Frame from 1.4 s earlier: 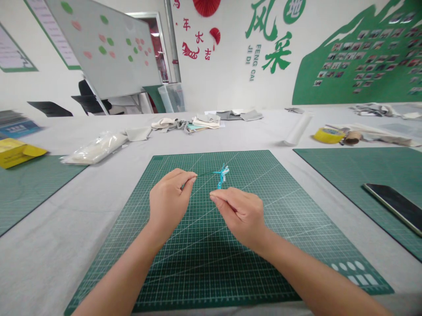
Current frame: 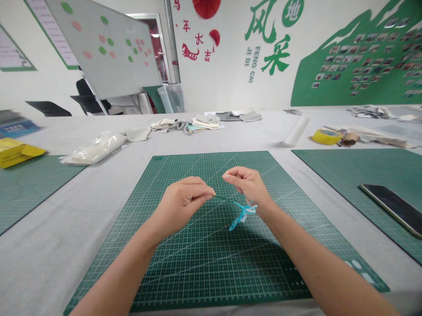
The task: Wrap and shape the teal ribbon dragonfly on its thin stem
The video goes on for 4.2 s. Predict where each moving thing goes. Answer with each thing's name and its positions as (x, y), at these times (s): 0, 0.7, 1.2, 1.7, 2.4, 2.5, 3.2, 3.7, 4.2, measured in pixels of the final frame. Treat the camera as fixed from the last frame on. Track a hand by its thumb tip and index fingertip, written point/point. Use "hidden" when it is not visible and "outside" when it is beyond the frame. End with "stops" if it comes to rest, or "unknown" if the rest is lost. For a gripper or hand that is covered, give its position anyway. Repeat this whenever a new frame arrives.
teal ribbon dragonfly on thin stem: (243, 212) (214, 156) (214, 158) (210, 155) (227, 168) stops
left hand: (212, 194)/(217, 199) (197, 175)/(198, 170) (197, 178)/(198, 172) (196, 180)/(199, 173) (210, 190)/(210, 185) stops
right hand: (224, 176)/(225, 179) (215, 185)/(217, 188) (214, 185)/(216, 189) (217, 184)/(214, 183) (215, 181)/(210, 180) (216, 180)/(212, 177) (217, 179)/(215, 181) stops

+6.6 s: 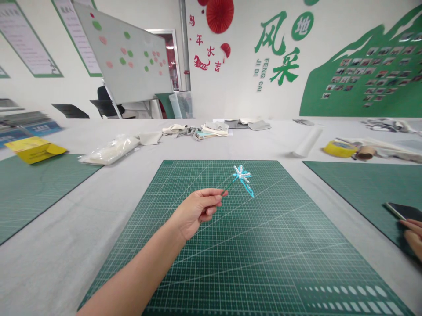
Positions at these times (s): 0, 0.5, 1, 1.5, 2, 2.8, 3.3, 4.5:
teal ribbon dragonfly on thin stem: (240, 176) (241, 176) (241, 175) (238, 174) (234, 173) (234, 195) (242, 217) (223, 194)
left hand: (224, 198)/(226, 194) (224, 197)/(226, 194) (224, 198)/(226, 193) (219, 192)/(221, 190) (215, 189)/(218, 185) (209, 190)/(217, 190) (215, 198)/(224, 203) (203, 188)/(213, 188)

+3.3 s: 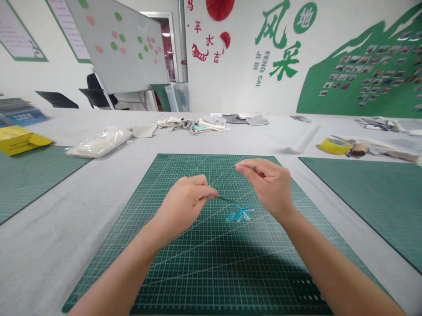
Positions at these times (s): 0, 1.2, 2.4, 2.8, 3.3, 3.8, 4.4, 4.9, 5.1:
teal ribbon dragonfly on thin stem: (239, 212) (219, 189) (234, 210) (236, 205) (234, 201) (232, 196) (223, 187) (221, 183) (219, 180)
left hand: (211, 193)/(220, 199) (198, 182)/(208, 183) (204, 189)/(217, 195) (204, 186)/(215, 191) (204, 185)/(213, 190) (201, 183)/(211, 187) (197, 178)/(206, 180) (194, 177)/(202, 177) (191, 175)/(199, 176)
right hand: (239, 166)/(235, 168) (235, 171)/(235, 175) (258, 163)/(257, 169) (248, 174)/(232, 174) (249, 191)/(249, 194) (257, 184)/(253, 190) (249, 178)/(248, 184) (252, 175)/(252, 180) (252, 173)/(252, 179)

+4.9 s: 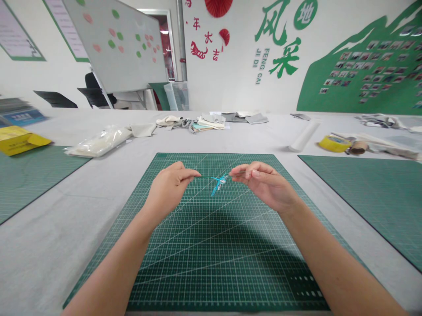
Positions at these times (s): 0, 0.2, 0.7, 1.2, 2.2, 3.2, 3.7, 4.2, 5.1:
teal ribbon dragonfly on thin stem: (219, 182) (217, 178) (210, 169) (203, 158) (185, 143) (224, 164) (225, 176) (225, 181) (232, 176)
left hand: (192, 175)/(200, 176) (189, 174)/(197, 174) (182, 171)/(191, 169) (177, 165)/(183, 161) (164, 157)/(166, 151) (192, 172)/(201, 167) (196, 175)/(205, 173) (198, 177)/(207, 175) (204, 181)/(210, 179)
right hand: (249, 174)/(249, 178) (249, 172)/(249, 177) (255, 171)/(256, 179) (243, 241)/(243, 246) unknown

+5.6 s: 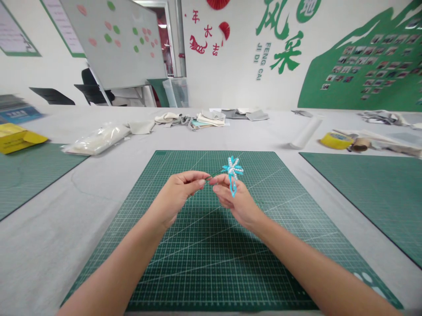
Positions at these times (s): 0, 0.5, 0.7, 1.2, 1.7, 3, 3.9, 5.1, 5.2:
teal ribbon dragonfly on thin stem: (231, 170) (227, 164) (225, 163) (227, 163) (225, 163) (237, 200) (240, 195) (219, 167) (220, 168)
left hand: (208, 181)/(212, 178) (207, 181)/(209, 177) (207, 180)/(209, 178) (203, 177)/(205, 176) (195, 173)/(200, 173) (209, 185)/(215, 188) (206, 182)/(214, 184) (189, 169)/(195, 167) (190, 170)/(196, 168)
right hand: (214, 185)/(212, 185) (218, 182)/(214, 188) (219, 183)/(213, 188) (213, 189)/(208, 195) (212, 203)/(206, 207) (234, 156)/(231, 160) (223, 166)/(221, 170) (220, 197)/(211, 202) (223, 189)/(215, 194)

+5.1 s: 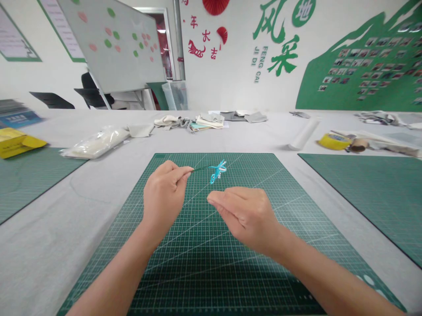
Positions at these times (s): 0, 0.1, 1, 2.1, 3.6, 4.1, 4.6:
teal ribbon dragonfly on thin stem: (218, 169) (219, 171) (237, 207) (228, 172) (223, 193) (238, 212) (245, 217)
left hand: (187, 172)/(194, 170) (189, 173)/(195, 171) (207, 191)/(215, 194) (194, 174)/(201, 173) (200, 182)/(206, 182) (208, 194)/(216, 198) (211, 194)/(221, 199)
right hand: (219, 200)/(210, 205) (222, 192)/(213, 197) (234, 160)/(230, 167) (214, 181)/(215, 186) (228, 181)/(219, 185) (233, 168)/(226, 174) (228, 168)/(224, 173)

